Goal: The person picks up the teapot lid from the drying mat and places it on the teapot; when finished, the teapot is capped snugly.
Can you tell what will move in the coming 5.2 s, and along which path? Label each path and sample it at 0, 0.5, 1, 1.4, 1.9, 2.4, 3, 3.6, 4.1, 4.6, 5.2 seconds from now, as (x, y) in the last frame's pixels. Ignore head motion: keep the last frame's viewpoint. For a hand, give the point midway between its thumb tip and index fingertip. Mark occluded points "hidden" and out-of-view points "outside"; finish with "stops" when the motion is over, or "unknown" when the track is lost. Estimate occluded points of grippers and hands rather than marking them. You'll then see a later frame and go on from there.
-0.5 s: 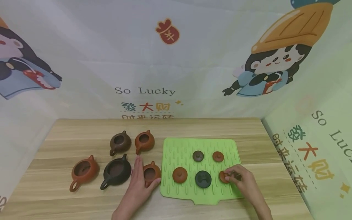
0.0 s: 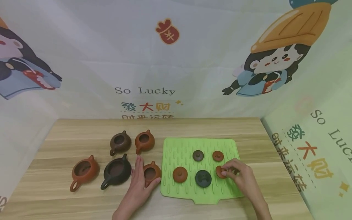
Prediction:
small red clay teapot lid: (222, 172) (216, 170) (209, 169) (196, 172) (179, 171) (161, 169) (151, 169) (149, 171) (149, 172) stops
right hand: (213, 167) (208, 165) (202, 165) (190, 167) (175, 166) (159, 164) (149, 164) (146, 164) (147, 167) stops

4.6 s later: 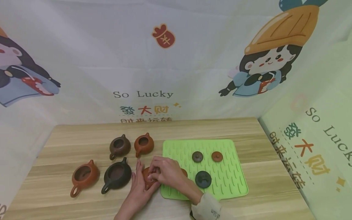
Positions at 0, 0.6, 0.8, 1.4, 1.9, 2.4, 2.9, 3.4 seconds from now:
black clay teapot lid: (203, 179) (203, 179) (203, 179) (203, 179) (204, 179) (204, 179) (203, 178) (191, 172)
left hand: (149, 167) (150, 167) (150, 167) (140, 163) (120, 164) (116, 164) stops
right hand: (147, 170) (147, 170) (152, 166) (198, 175) (198, 174) (198, 174) (197, 174) (187, 168)

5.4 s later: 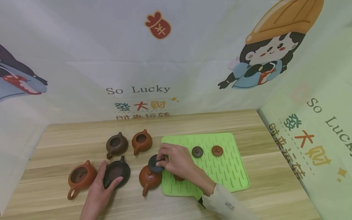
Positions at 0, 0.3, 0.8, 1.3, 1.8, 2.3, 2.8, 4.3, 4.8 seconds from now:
black clay teapot lid: (157, 164) (146, 163) (133, 165) (117, 171) (114, 172) stops
right hand: (155, 159) (145, 158) (132, 159) (120, 162) (114, 165) (114, 165) (114, 166) (160, 161) (174, 163)

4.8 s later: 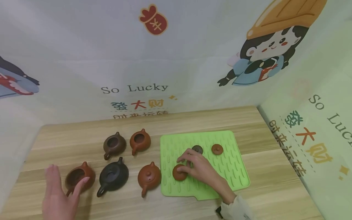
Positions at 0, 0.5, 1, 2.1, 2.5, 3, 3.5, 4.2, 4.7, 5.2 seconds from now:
large red clay teapot lid: (180, 172) (180, 173) (180, 173) (179, 174) (174, 172) (162, 170) (145, 169) (130, 170) (114, 172) (105, 169)
left hand: (75, 164) (63, 168) (75, 169) (80, 168) stops
right hand: (173, 163) (177, 165) (177, 166) (175, 168) (171, 167) (160, 164) (144, 163) (130, 163) (115, 166) (106, 163)

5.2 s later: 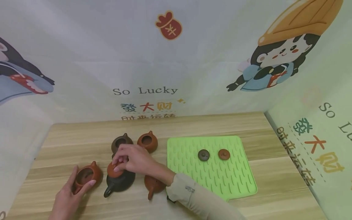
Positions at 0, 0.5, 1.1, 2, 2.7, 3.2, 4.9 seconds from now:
large red clay teapot lid: (115, 169) (108, 168) (99, 167) (89, 174) (84, 179) (83, 180) (86, 177)
right hand: (114, 164) (107, 162) (99, 163) (90, 169) (84, 170) (84, 171) (218, 149)

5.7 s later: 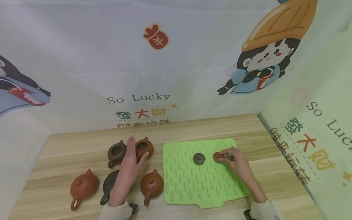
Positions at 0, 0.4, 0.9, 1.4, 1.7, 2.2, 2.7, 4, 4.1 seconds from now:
small red clay teapot lid: (219, 157) (219, 157) (219, 157) (219, 157) (218, 156) (206, 153) (198, 152) (166, 148) (163, 149)
right hand: (212, 154) (213, 155) (212, 154) (212, 154) (212, 153) (200, 150) (192, 149) (162, 146) (160, 146)

